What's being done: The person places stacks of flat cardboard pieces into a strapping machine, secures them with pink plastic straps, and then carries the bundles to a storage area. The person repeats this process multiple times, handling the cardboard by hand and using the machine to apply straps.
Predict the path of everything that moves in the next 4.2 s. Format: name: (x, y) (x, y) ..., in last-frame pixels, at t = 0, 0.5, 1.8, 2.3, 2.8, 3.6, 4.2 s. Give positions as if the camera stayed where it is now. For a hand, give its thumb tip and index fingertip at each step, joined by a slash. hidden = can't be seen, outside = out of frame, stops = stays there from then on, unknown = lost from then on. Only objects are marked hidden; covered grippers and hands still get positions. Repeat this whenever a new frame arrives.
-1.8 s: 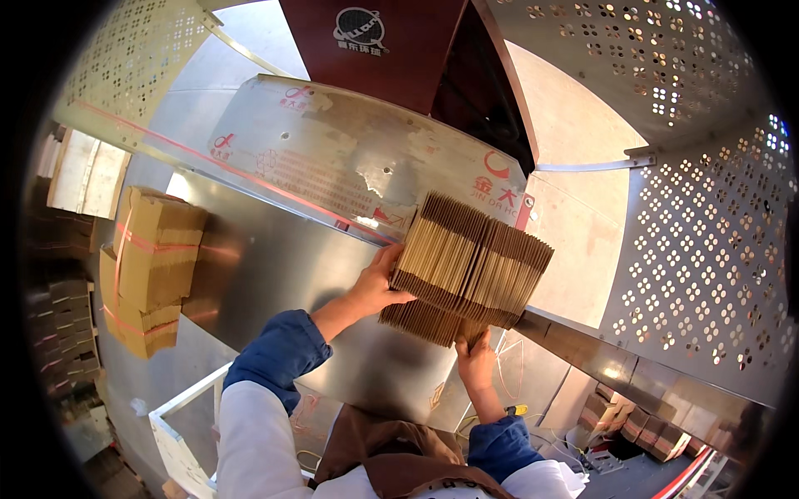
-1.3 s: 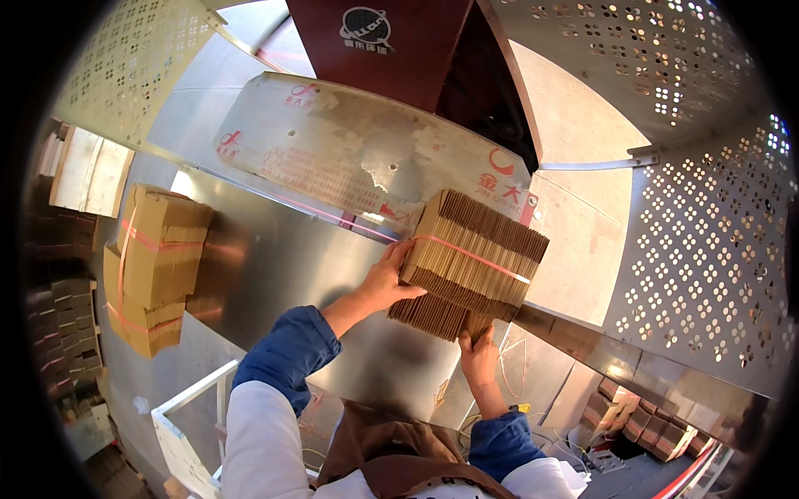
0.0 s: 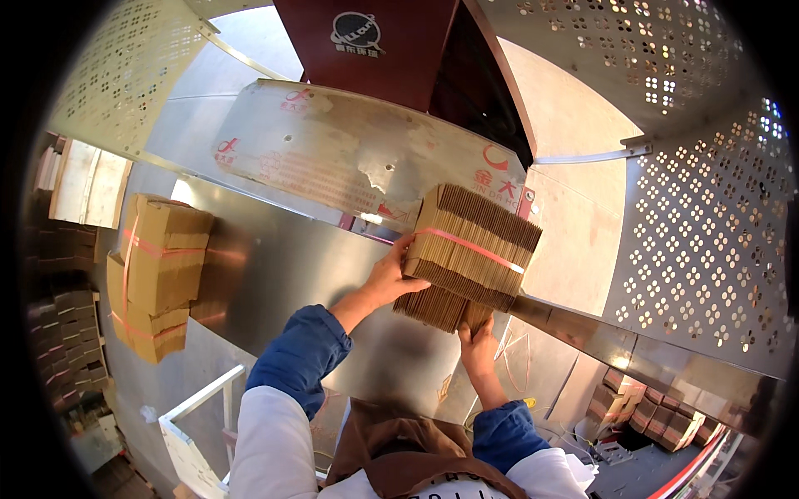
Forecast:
strapped bundle of flat cardboard: (467, 257) (469, 256) (236, 280) (236, 280) (236, 280) (232, 286) (228, 288)
left hand: (426, 285)/(414, 235) (437, 284)/(420, 238) (339, 456)/(337, 453) (334, 472)/(338, 468) (289, 466)/(288, 462) (194, 303)/(197, 300) (194, 308)/(198, 310)
right hand: (462, 326)/(493, 309) (478, 324)/(498, 312) (367, 352)/(365, 340) (347, 385)/(357, 380) (265, 367)/(268, 355) (246, 236)/(253, 242) (244, 242)/(252, 249)

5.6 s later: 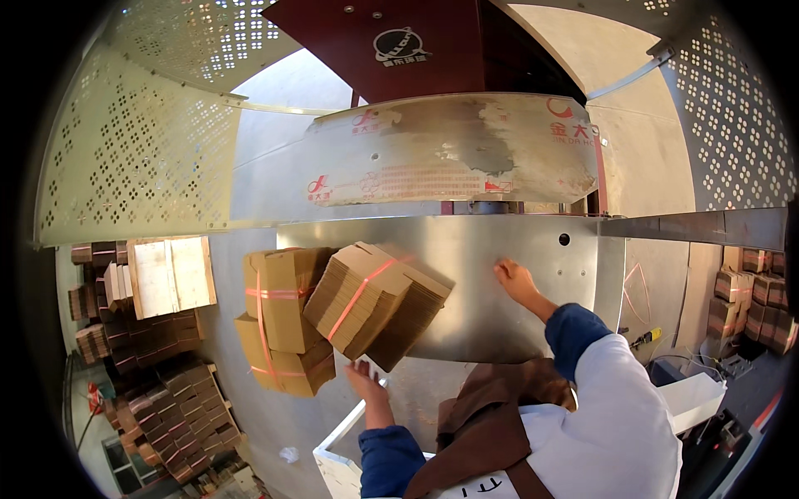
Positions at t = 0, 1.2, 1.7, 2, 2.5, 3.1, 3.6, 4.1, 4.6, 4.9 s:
left hand: (347, 365)/(356, 358) (524, 446)/(527, 445) (532, 411)/(532, 411) (503, 443)/(508, 436) (501, 445)/(505, 440) (519, 436)/(520, 437) (515, 445)/(515, 439) (516, 438)/(512, 439) (513, 442)/(514, 438) (511, 445)/(511, 440)
right hand: (495, 269)/(498, 269) (428, 419)/(429, 409) (423, 424)/(421, 412) (408, 406)/(407, 396) (400, 438)/(400, 432) (379, 482)/(374, 478) outside (409, 497)/outside stops

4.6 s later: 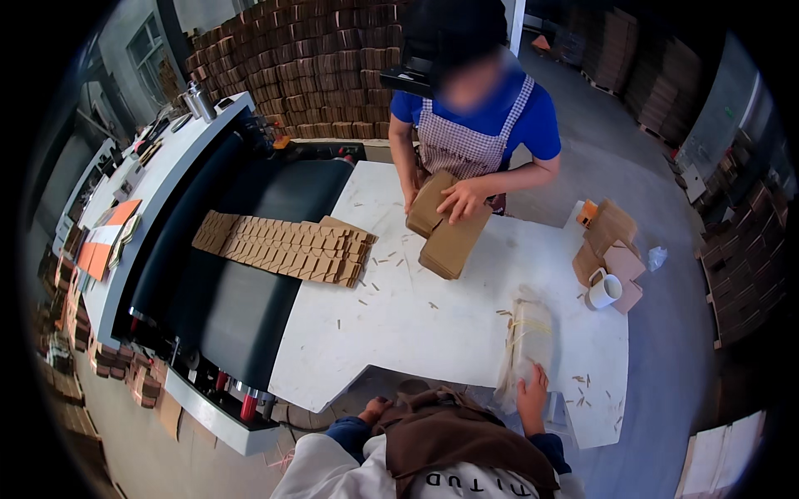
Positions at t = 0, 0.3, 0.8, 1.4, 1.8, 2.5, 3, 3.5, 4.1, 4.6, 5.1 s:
stack of flat brown cardboard pieces: (447, 225) (447, 225) (447, 225) (447, 225) (447, 225) (447, 225) (502, 322) (490, 322) (489, 339) stops
left hand: (392, 404)/(393, 402) (394, 404)/(396, 401) (393, 400)/(387, 400) (396, 402)/(391, 402) (393, 402)/(387, 402) (426, 358)/(419, 340) (479, 351)/(464, 310) (481, 352)/(470, 303) (473, 374)/(467, 326) (489, 370)/(476, 325) (499, 372)/(482, 326)
right hand: (521, 382)/(534, 366) (522, 382)/(536, 366) (520, 382)/(534, 366) (523, 383)/(537, 367) (522, 381)/(536, 367) (525, 371)/(534, 363) (543, 322)/(537, 326) (515, 323)/(505, 323) (506, 343)/(503, 345) (510, 332)/(526, 325) (492, 338)/(532, 309)

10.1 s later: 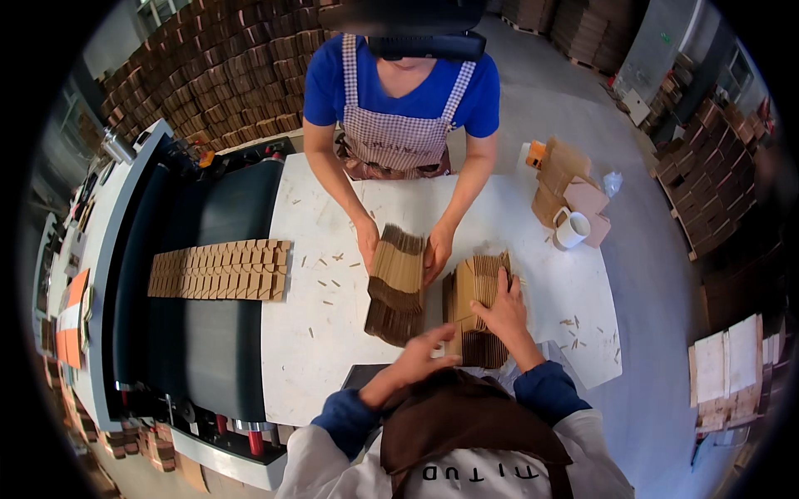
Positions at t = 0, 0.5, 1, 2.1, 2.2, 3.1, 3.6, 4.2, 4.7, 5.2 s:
stack of flat brown cardboard pieces: (481, 309) (458, 311) (454, 318) outside outside outside outside stops
left hand: (458, 364)/(452, 328) (422, 342)/(396, 297) (425, 353)/(400, 298) outside outside outside outside outside outside outside
right hand: (475, 306)/(505, 269) (497, 294)/(514, 273) (505, 315)/(498, 314) outside outside outside outside outside outside outside

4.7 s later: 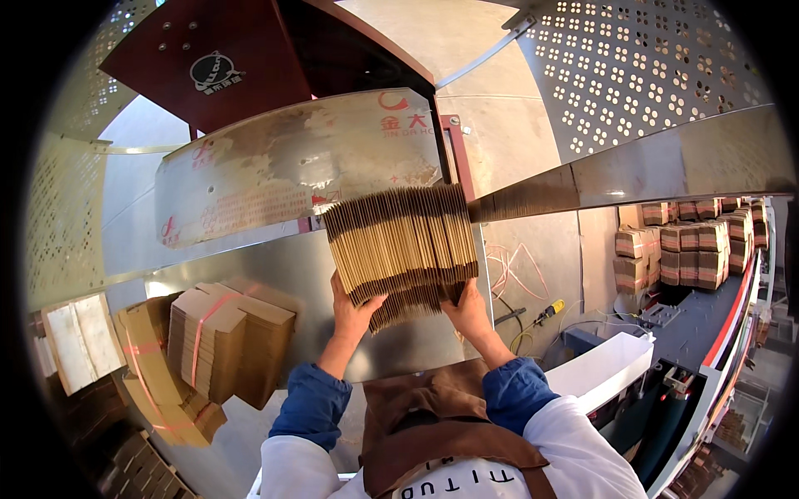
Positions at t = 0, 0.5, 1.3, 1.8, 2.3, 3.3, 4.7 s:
stack of flat brown cardboard pieces: (402, 253) (401, 231) (409, 204) (413, 201) (413, 197) (409, 196) (398, 294)
left hand: (382, 298)/(357, 269) (375, 276)/(342, 243) (378, 246)/(342, 219) (379, 247)/(342, 216) (379, 245)/(348, 211) (380, 241)/(349, 206) (386, 332)/(340, 297)
right hand: (444, 298)/(462, 280) (445, 278)/(460, 262) (446, 258)/(462, 245) (453, 258)/(462, 239) (449, 258)/(460, 238) (446, 257)/(463, 235) (445, 334)/(467, 287)

